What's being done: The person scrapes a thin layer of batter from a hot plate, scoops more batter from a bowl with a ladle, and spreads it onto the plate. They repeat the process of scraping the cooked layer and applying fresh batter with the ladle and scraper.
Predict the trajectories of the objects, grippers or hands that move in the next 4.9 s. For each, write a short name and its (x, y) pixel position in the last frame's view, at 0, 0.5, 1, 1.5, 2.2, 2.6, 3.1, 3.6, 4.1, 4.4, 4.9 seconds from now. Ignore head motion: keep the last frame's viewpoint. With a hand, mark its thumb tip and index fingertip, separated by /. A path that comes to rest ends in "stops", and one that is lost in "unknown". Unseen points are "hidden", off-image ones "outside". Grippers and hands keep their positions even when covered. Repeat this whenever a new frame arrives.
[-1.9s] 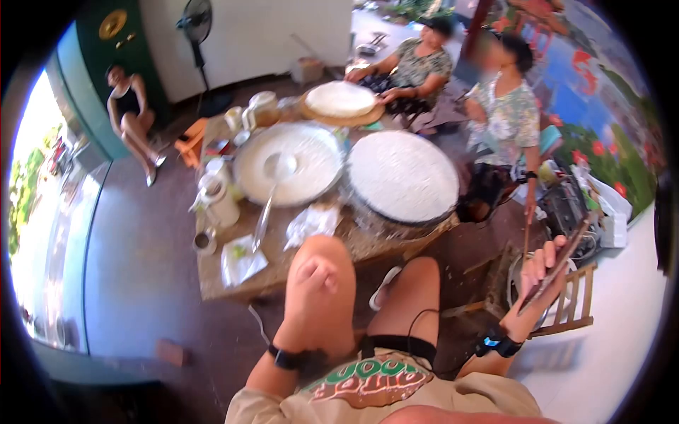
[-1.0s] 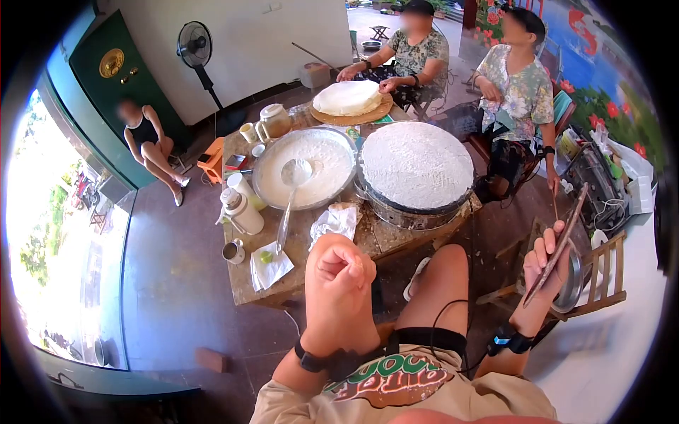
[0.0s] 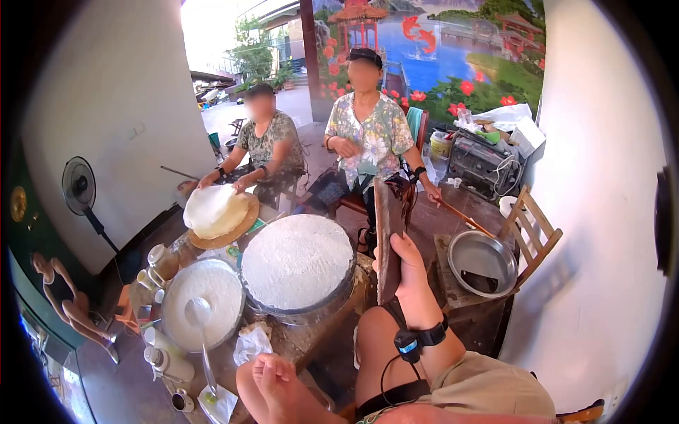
dark wooden batter scraper: (386, 240) (386, 266) (373, 268) (362, 278) (352, 346) (339, 346) (336, 348) stops
left hand: (267, 362)/(271, 365) (277, 372)/(283, 375) (221, 415)/(230, 419) (245, 369)/(244, 370) (211, 377)/(235, 361) (231, 349)/(251, 340) (243, 347)/(259, 339) (243, 352)/(260, 349) (260, 344)/(276, 340) (264, 343)/(273, 346) (258, 345)/(265, 353)
right hand: (395, 233)/(387, 229) (392, 263)/(385, 253) (384, 265)/(376, 274) (371, 272)/(367, 272) (352, 341)/(344, 340) (342, 339)/(338, 341) (337, 340)/(330, 339) (339, 339)/(333, 338) (336, 341)/(331, 342) stops

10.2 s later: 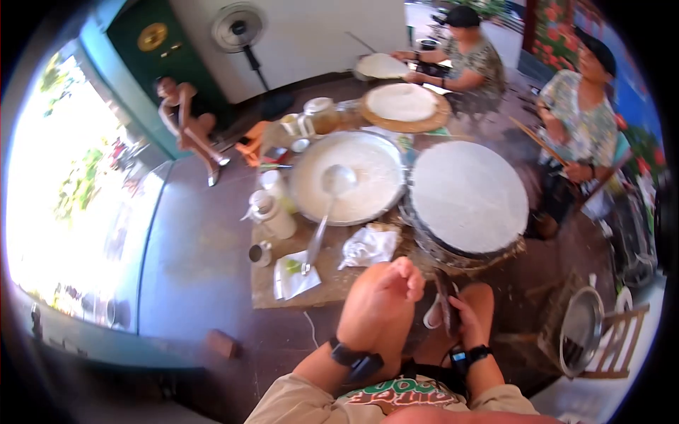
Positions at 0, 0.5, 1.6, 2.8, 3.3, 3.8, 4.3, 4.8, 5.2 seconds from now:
dark wooden batter scraper: (446, 300) (444, 302) (443, 301) (445, 301) (446, 301) (456, 294) stops
left hand: (399, 267)/(402, 276) (393, 264)/(401, 281) (403, 269)/(405, 280) (402, 273)/(412, 280) (275, 126)/(273, 129) (440, 364)/(462, 339) (436, 233)/(437, 233) (441, 256)/(438, 250) (441, 266)/(438, 259)
right hand: (450, 298)/(445, 296) (452, 299)/(447, 296) (449, 299)/(444, 295) (450, 299)/(445, 296) (450, 299)/(444, 296) (465, 303)/(464, 287) (465, 295)/(454, 288) stops

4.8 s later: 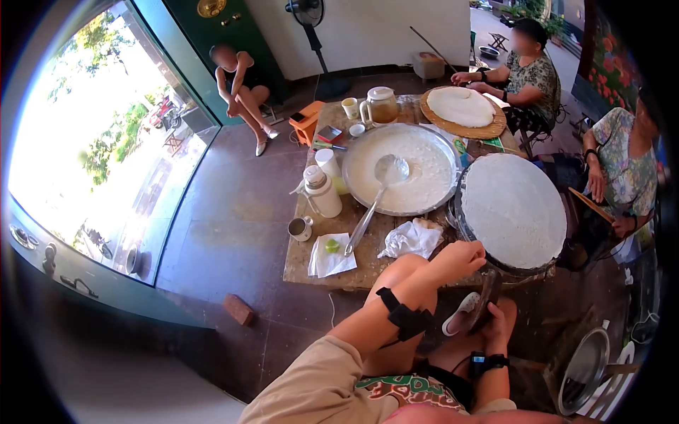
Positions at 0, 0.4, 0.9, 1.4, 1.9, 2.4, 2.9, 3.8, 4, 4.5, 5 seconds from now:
dark wooden batter scraper: (485, 301) (486, 301) (485, 303) (484, 302) (500, 293) (548, 218) (544, 188) (512, 248) (503, 257) (513, 161) (512, 153)
left hand: (483, 262)/(480, 256) (481, 271)/(478, 265) (477, 281)/(475, 273) (478, 284)/(473, 280) (493, 284)/(509, 261) (538, 211)/(547, 201) (529, 179)/(534, 178) (500, 233)/(504, 234) (489, 243)/(494, 244) (496, 147)/(502, 150) (500, 145)/(505, 146)
right hand: (492, 303)/(486, 297) (491, 305)/(485, 295) (491, 305)/(486, 295) (490, 307)/(487, 294) (498, 311)/(500, 293) (555, 232)/(557, 226) (556, 199)/(555, 195) (525, 265)/(525, 263) (514, 274)/(516, 272) (530, 177)/(528, 173) (527, 162)/(527, 162)

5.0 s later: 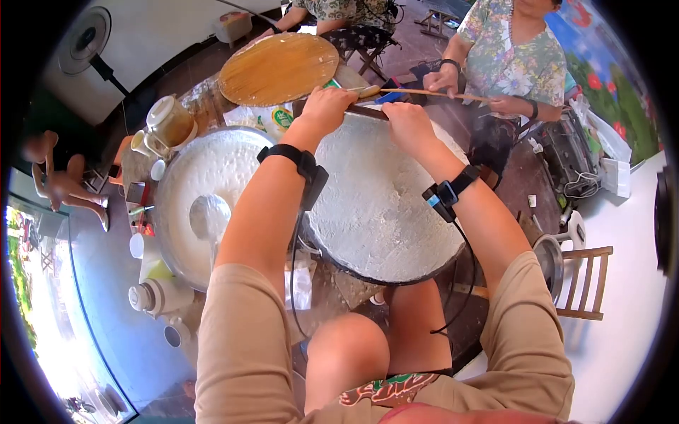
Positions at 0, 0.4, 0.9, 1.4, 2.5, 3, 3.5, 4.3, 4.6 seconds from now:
dark wooden batter scraper: (364, 111) (335, 141) (314, 198) (368, 285) (388, 112) (355, 179) (386, 282) (396, 132) (382, 113)
left hand: (340, 106)/(349, 104) (305, 136)/(315, 134) (286, 197)/(293, 195) (337, 292)/(342, 290) (360, 103)/(370, 103) (322, 173)/(329, 172) (355, 286)/(360, 286) (373, 131)/(373, 127) (357, 115)/(360, 115)
right hand: (393, 118)/(391, 116) (362, 142)/(361, 141) (345, 196)/(344, 195) (399, 279)/(395, 277) (414, 120)/(409, 116) (383, 183)/(380, 179) (413, 277)/(408, 273) (427, 136)/(418, 130) (412, 118)/(407, 114)

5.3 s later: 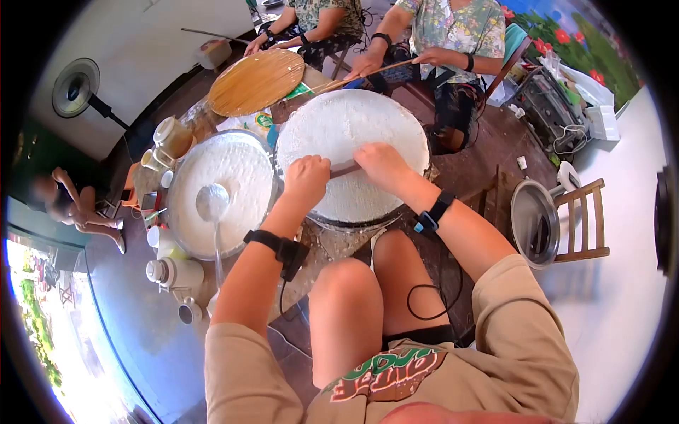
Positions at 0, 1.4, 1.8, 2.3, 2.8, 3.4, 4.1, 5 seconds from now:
dark wooden batter scraper: (343, 169) (337, 106) (358, 131) (396, 183) (388, 217) (308, 114) (301, 106) (291, 172)
left hand: (319, 173)/(321, 174) (321, 113)/(320, 114) (339, 139)/(339, 140) (372, 188)/(373, 189) (364, 216)/(365, 215) (284, 116)/(291, 113) (285, 107)/(288, 104) (266, 177)/(272, 175)
right hand: (366, 163)/(364, 162) (353, 96)/(351, 97) (374, 123)/(373, 124) (416, 182)/(413, 181) (414, 217)/(411, 215) (331, 114)/(327, 111) (315, 106)/(314, 102) (312, 169)/(310, 170)

